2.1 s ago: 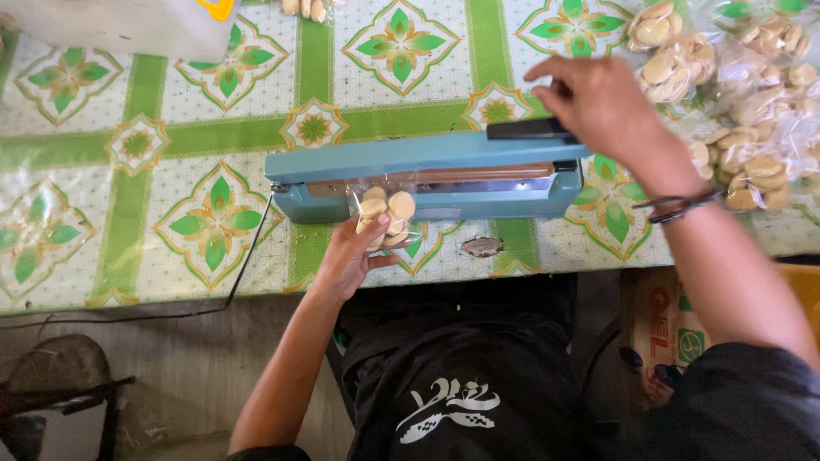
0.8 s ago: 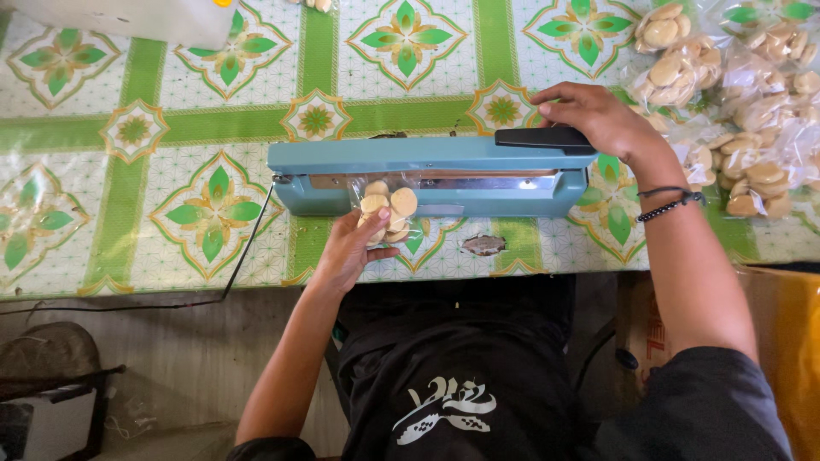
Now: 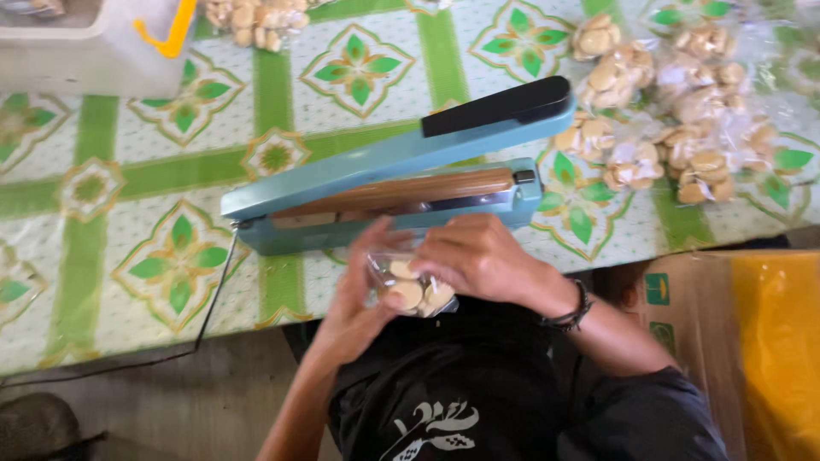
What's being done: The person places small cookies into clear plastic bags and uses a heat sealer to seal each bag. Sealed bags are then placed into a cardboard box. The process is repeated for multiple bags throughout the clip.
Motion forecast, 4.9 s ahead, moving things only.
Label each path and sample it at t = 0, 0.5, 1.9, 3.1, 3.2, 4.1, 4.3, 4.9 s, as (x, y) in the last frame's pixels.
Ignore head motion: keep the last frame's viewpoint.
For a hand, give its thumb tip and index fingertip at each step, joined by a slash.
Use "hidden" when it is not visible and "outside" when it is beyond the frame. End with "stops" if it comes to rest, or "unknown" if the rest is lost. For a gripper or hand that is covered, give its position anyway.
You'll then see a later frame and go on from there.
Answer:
small clear bag of round cookies: (413, 279) hidden (324, 20) stops
small clear bag of round cookies: (586, 134) (586, 134) (348, 223) (345, 230) (345, 232) (420, 302) (423, 322) hidden
left hand: (400, 299)/(383, 235) (272, 199)/(252, 145) (338, 233)/(358, 228) (338, 240)/(350, 234) (337, 240)/(349, 234) (409, 292)/(394, 259) (383, 254)/(384, 262) (354, 252)/(342, 215)
right hand: (410, 267)/(422, 253) (631, 162)/(639, 143) unknown

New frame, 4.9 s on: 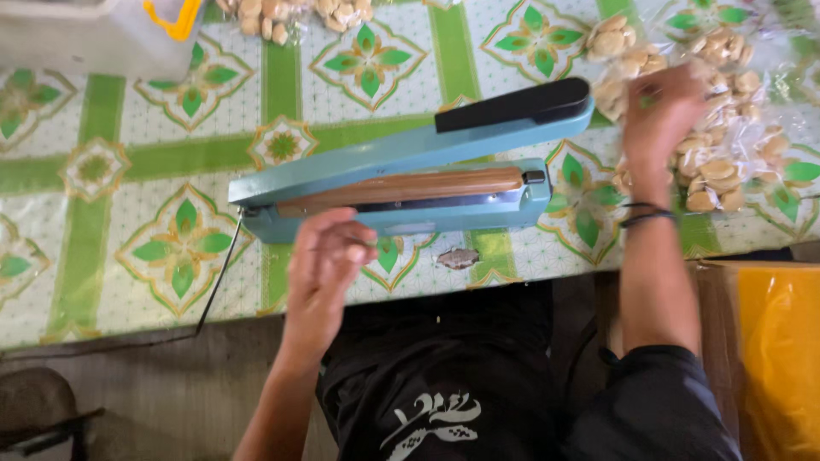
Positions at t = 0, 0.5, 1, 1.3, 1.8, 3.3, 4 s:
blue heat sealer with black handle: (400, 179) (400, 179) (400, 179) (400, 179) (400, 179) (401, 200) (420, 171)
small clear bag of round cookies: (620, 92) (541, 275) (443, 238) (438, 227) (433, 226) (426, 236) (451, 265)
left hand: (366, 255)/(356, 217) (529, 290)/(520, 246) (397, 222)/(391, 211) (427, 235)/(408, 225) (432, 234)/(439, 230) (430, 243)/(433, 235) (437, 268)/(427, 231)
right hand: (634, 93)/(638, 87) (586, 210)/(578, 212) (467, 190)/(469, 193) (445, 164)/(449, 157) (613, 37)/(614, 31) (504, 124)/(500, 116) (456, 253)/(466, 247)

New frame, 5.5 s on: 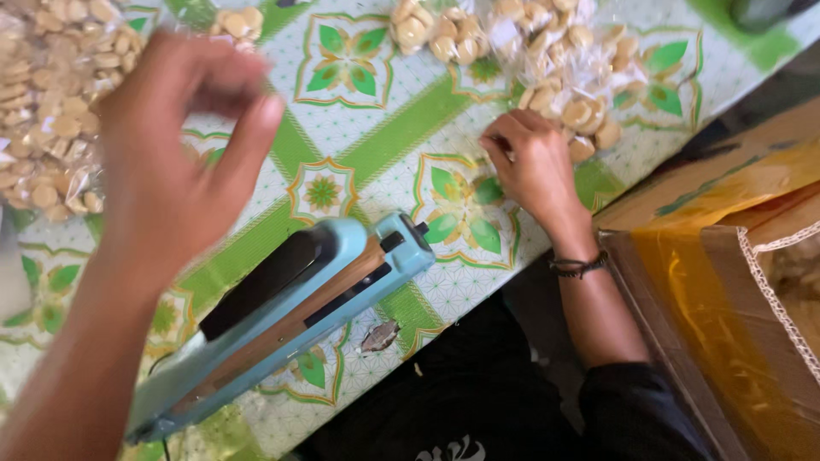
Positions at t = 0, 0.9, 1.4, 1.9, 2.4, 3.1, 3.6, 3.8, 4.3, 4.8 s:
small clear bag of round cookies: hidden (497, 232) (499, 280) (514, 214) (507, 187) (497, 216) (487, 286) (492, 286) (450, 236) (384, 311)
small clear bag of round cookies: hidden hidden hidden hidden outside (416, 14) stops
left hand: (263, 119)/(241, 91) (421, 149)/(423, 129) (462, 228)/(465, 133) (614, 53)/outside (554, 80)/(531, 27) (532, 157)/(516, 93) (433, 258)/(432, 259) (440, 257)/(441, 260) (491, 294)/(473, 271) (360, 301)/(352, 292)
right hand: (487, 145)/(493, 142) (528, 202)/(548, 176) (529, 246)/(535, 238) (476, 255)/(470, 240) (494, 227)/(499, 218) (505, 206)/(514, 198) (526, 276)/(531, 249) (529, 273)/(511, 268) (483, 214)/(481, 208) (391, 271)/(390, 270)

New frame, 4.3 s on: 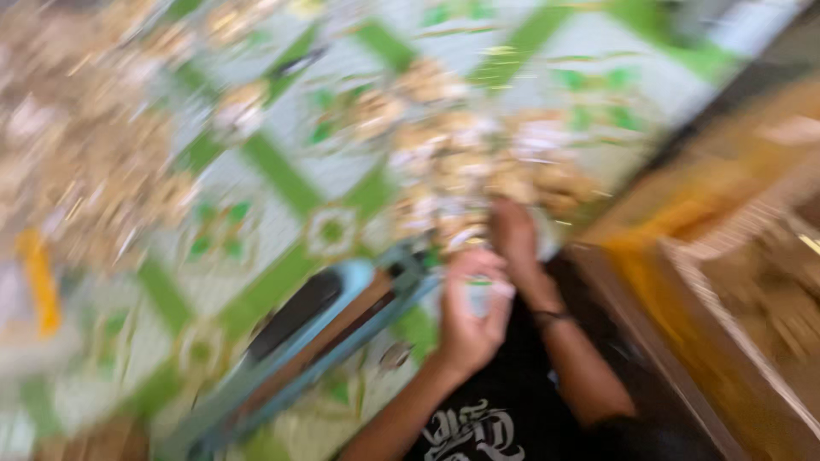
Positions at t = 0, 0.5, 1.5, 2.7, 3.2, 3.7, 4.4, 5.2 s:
blue heat sealer with black handle: (301, 352) (301, 352) (236, 372) (285, 331) (282, 335) (267, 321) stops
small clear bag of round cookies: (464, 233) (398, 302) (344, 313) (347, 318) (349, 318) (316, 368) hidden hidden
small clear bag of round cookies: (433, 93) (433, 93) (433, 93) (433, 93) (433, 93) (433, 93) (424, 77) (432, 305)
left hand: (500, 285)/(481, 264) (377, 294)/(370, 286) (345, 326)/(361, 307) (341, 324)/(352, 305) (345, 321)/(358, 303) (359, 361)/(344, 326) outside/(100, 417) (336, 359)/(348, 348)
right hand: (498, 210)/(497, 205) (402, 266)/(402, 265) (265, 232)/(271, 216) (293, 256)/(321, 242) (287, 256)/(293, 231) (276, 386)/(262, 364) (407, 128)/(405, 119) (353, 356)/(383, 329)

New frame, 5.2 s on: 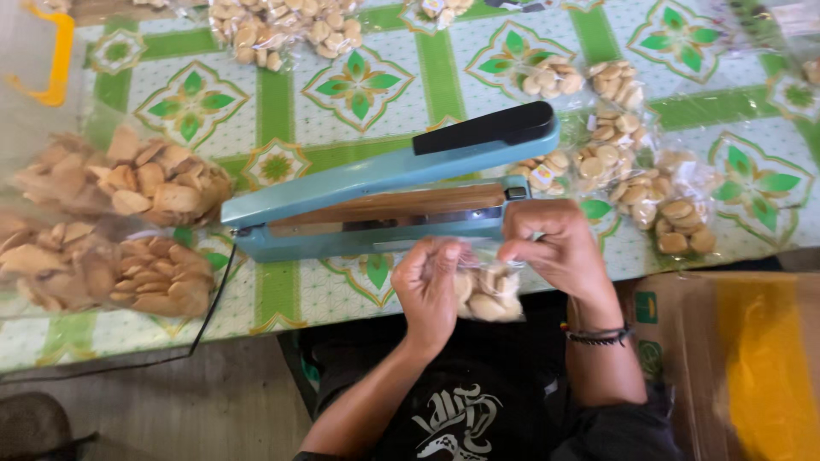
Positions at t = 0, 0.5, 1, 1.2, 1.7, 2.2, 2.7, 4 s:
blue heat sealer with black handle: (387, 199) (387, 199) (375, 206) (374, 215) (376, 214) (375, 218) (383, 204) (390, 196)
small clear bag of round cookies: (484, 287) (419, 234) (393, 234) (391, 240) (392, 240) (392, 242) (395, 238) hidden
left hand: (451, 250)/(459, 252) (425, 253)/(421, 243) (394, 248)/(403, 245) (390, 248)/(396, 241) (391, 245)/(394, 239) (391, 243)/(397, 239) (399, 255)/(403, 242) (393, 283)/(387, 244)
right hand: (488, 250)/(524, 246) (414, 191)/(422, 180) (460, 122)/(465, 111) (454, 150)/(469, 150) (450, 160)/(451, 170) (453, 155)/(449, 147) (446, 98)/(448, 62) (580, 117)/(590, 116)

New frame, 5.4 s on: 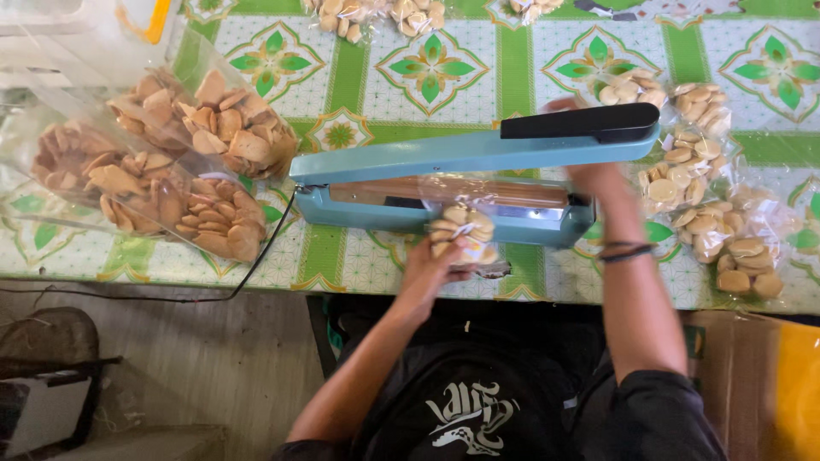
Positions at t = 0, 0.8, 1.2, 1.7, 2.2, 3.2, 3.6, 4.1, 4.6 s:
blue heat sealer with black handle: (451, 179) (437, 191) (439, 191) (442, 191) (452, 169) stops
small clear bag of round cookies: (461, 230) (399, 221) (401, 223) (403, 221) (434, 234) hidden hidden hidden hidden
small clear bag of round cookies: (632, 90) (632, 90) (632, 90) (632, 90) (632, 90) (645, 79) (712, 267) (464, 228) (461, 219)
left hand: (459, 240)/(458, 234) (397, 224)/(399, 220) (398, 225)/(402, 224) (399, 226)/(404, 225) (443, 264)/(438, 232) (406, 241)/(401, 201) (547, 299)/(553, 244) (437, 213)/(437, 208) (465, 233)/(464, 224)
right hand: (555, 136)/(555, 114) (528, 143)/(535, 155) (516, 143)/(509, 160) (521, 144)/(519, 139) (489, 207)/(488, 179) (648, 75)/(656, 75) (709, 185)/(721, 201) (494, 223)/(507, 218) (476, 152)/(470, 146)

